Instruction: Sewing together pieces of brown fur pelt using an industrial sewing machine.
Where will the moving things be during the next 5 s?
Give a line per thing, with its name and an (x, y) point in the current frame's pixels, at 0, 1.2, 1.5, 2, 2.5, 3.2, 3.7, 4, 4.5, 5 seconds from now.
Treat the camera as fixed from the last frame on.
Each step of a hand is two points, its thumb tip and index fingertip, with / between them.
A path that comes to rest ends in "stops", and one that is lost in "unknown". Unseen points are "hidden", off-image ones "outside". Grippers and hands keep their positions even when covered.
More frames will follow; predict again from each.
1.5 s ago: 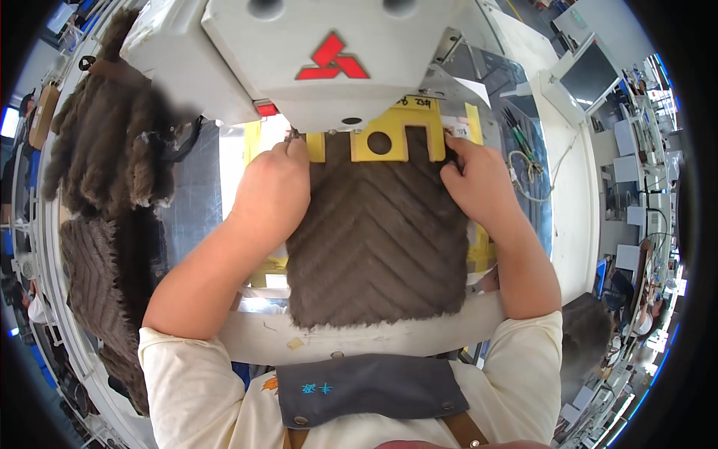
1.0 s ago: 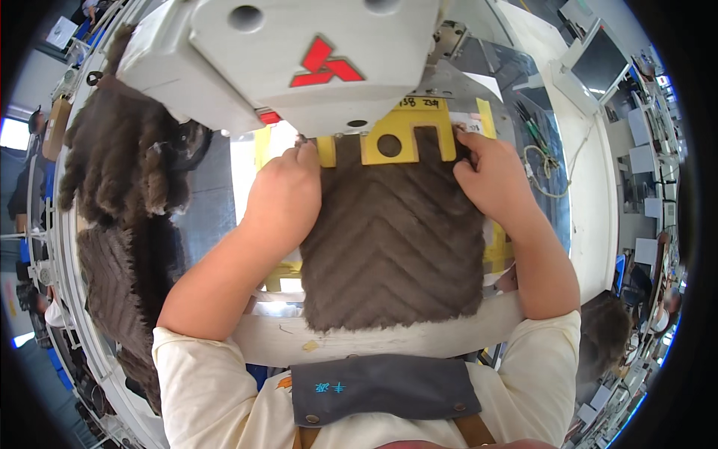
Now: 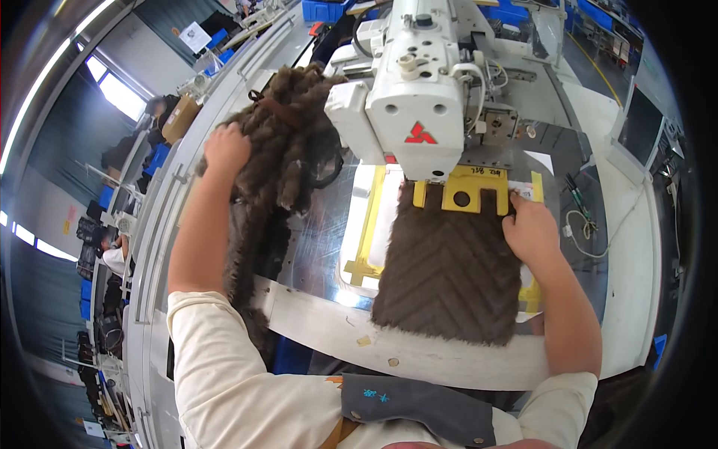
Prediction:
brown chevron fur panel: (451, 267) (452, 283) stops
twisted brown fur strip: (252, 129) (310, 266) (370, 257) (509, 259) (471, 268) (456, 276) (465, 273) (453, 283) (451, 263) (439, 263)
left hand: (247, 138)/(234, 134) (202, 256)/(204, 232) (293, 258)/(284, 226) (429, 222)/(433, 207) (435, 288)/(442, 250) (440, 290)/(442, 268) (445, 289)/(439, 286) (465, 270)/(457, 271) (429, 222)/(433, 213) (404, 228)/(433, 207)
right hand: (513, 219)/(513, 199) (451, 284)/(463, 220) (443, 306)/(432, 252) (456, 264)/(461, 244) (463, 278)/(462, 264) (444, 296)/(444, 286) (444, 293)/(454, 257) (465, 245)/(472, 242) (441, 203)/(449, 192) (439, 195)/(453, 180)

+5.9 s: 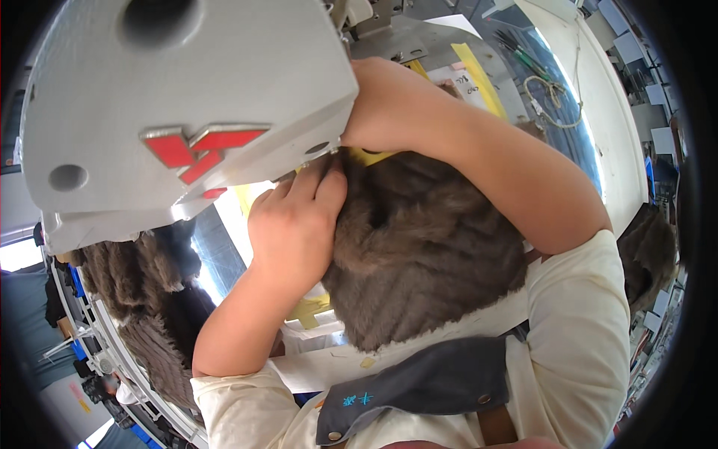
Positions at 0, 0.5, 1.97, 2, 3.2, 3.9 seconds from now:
brown chevron fur panel: (421, 253) (421, 253) (421, 253) (421, 253) (429, 236) (420, 227)
twisted brown fur strip: (376, 245) (372, 241) (391, 219) (390, 219) (421, 215) (414, 191)
left hand: (323, 200)/(335, 167) (325, 191)/(328, 177) (342, 231)/(352, 185) (344, 232)/(356, 188) (391, 254)/(360, 177) (382, 230)/(334, 156)
right hand: (344, 124)/(342, 110) (380, 169)/(357, 160) (378, 172)/(378, 169) (378, 171)/(377, 168) (381, 130)/(363, 134) (374, 101)/(357, 87)

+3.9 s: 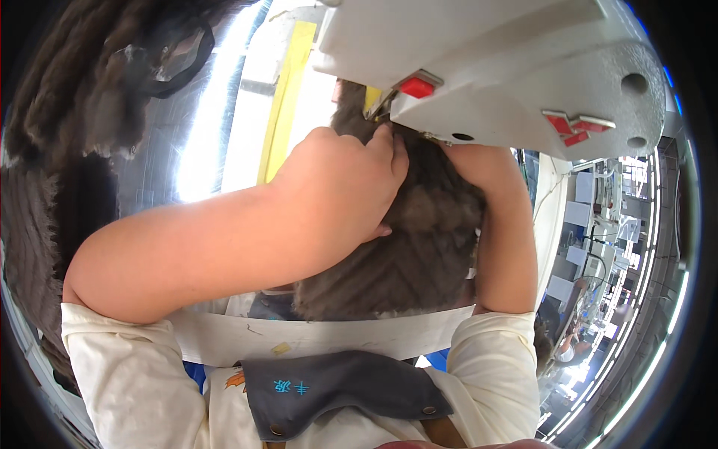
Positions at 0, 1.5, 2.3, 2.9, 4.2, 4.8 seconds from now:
brown chevron fur panel: (398, 238) (369, 246) (380, 238) (386, 249) (373, 260) (373, 260)
twisted brown fur strip: (424, 208) (352, 204) (406, 212) (453, 216) (242, 318) (316, 327)
left hand: (377, 222)/(389, 136) (303, 141)/(343, 102) (301, 155)/(352, 117) (346, 216)/(390, 166) (243, 315)/(262, 313) (315, 339)/(321, 310)
right hand: (436, 124)/(430, 104) (397, 176)/(376, 160) (382, 245)/(375, 229) (426, 234)/(425, 218) (392, 310)/(403, 279) (346, 373)/(366, 337)

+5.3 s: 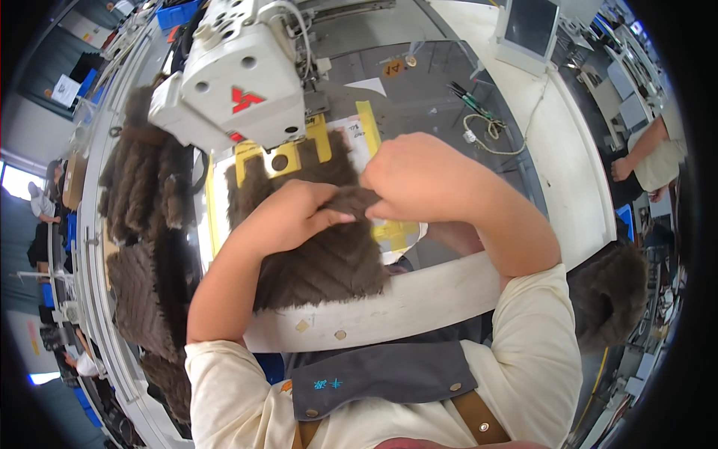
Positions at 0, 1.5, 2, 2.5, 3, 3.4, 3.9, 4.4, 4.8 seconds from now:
twisted brown fur strip: (314, 208) (298, 210) (323, 232) (318, 237) (301, 233) (303, 234) (309, 236) (312, 227) (318, 214)
left hand: (349, 221)/(332, 208) (328, 220)/(317, 213) (308, 212)/(338, 177) (300, 190)/(313, 165) (298, 176)/(308, 161) (299, 174)/(304, 168) (301, 176)/(305, 170) (303, 175)/(305, 167) (307, 178)/(309, 169)
right hand: (388, 214)/(400, 198) (330, 218)/(321, 194) (344, 157)/(354, 155) (323, 150)/(340, 135) (319, 142)/(331, 134) (322, 143)/(331, 137) (318, 141)/(332, 136) (339, 144)/(331, 141) (349, 163)/(338, 166)

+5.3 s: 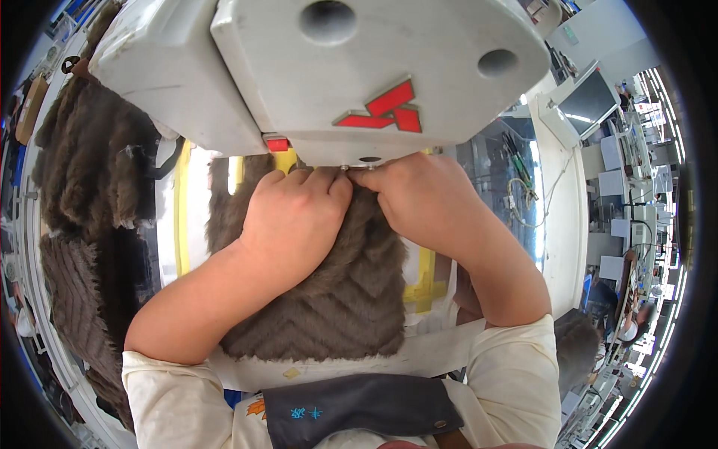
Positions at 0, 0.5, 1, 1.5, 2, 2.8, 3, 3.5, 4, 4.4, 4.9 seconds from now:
brown chevron fur panel: (331, 275) (331, 275) (331, 275) (332, 280) (332, 275) (313, 273) (320, 268) (317, 266) (314, 274) (320, 282) (301, 292)
twisted brown fur strip: (340, 256) (354, 270) (352, 255) (357, 257) (362, 255) (319, 259) (318, 264) (308, 261) (306, 283) (327, 288) (340, 282)
left hand: (328, 203)/(332, 193) (326, 248)/(346, 213) (319, 243)/(342, 214) (321, 249)/(339, 226) (325, 234)/(344, 202) (296, 210)/(313, 186) (303, 207)/(317, 188) (301, 203)/(310, 190) (299, 226)/(312, 211) (303, 247)/(329, 217) (322, 238)/(338, 207)
right hand: (387, 187)/(372, 189) (388, 184)/(370, 180) (395, 186)/(369, 177) (399, 176)/(371, 167) (404, 156)/(388, 149) (393, 167)/(367, 156) (388, 188)/(355, 180) (375, 188)/(344, 180) (380, 201)/(347, 195) (394, 206)/(365, 205) (387, 215)/(368, 213)

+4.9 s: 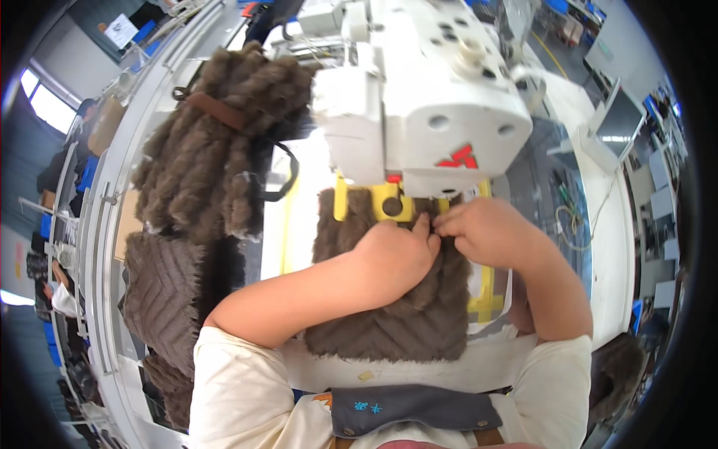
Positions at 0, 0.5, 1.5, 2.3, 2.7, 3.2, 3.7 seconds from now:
brown chevron fur panel: (387, 303) (403, 297) (509, 313) (606, 370) (608, 377) (616, 396) (616, 396)
twisted brown fur strip: (421, 294) (435, 289) (505, 318) (592, 377) (595, 380) hidden hidden
left hand: (409, 258)/(422, 233) (427, 255)/(436, 232) (431, 357)/(458, 315) (443, 339)/(451, 296) (443, 333)/(459, 293) (425, 333)/(431, 310) (136, 286)/(131, 286)
right hand: (460, 238)/(445, 238) (469, 247)/(462, 230) (556, 292)/(563, 275) (621, 392)/(617, 393) unknown

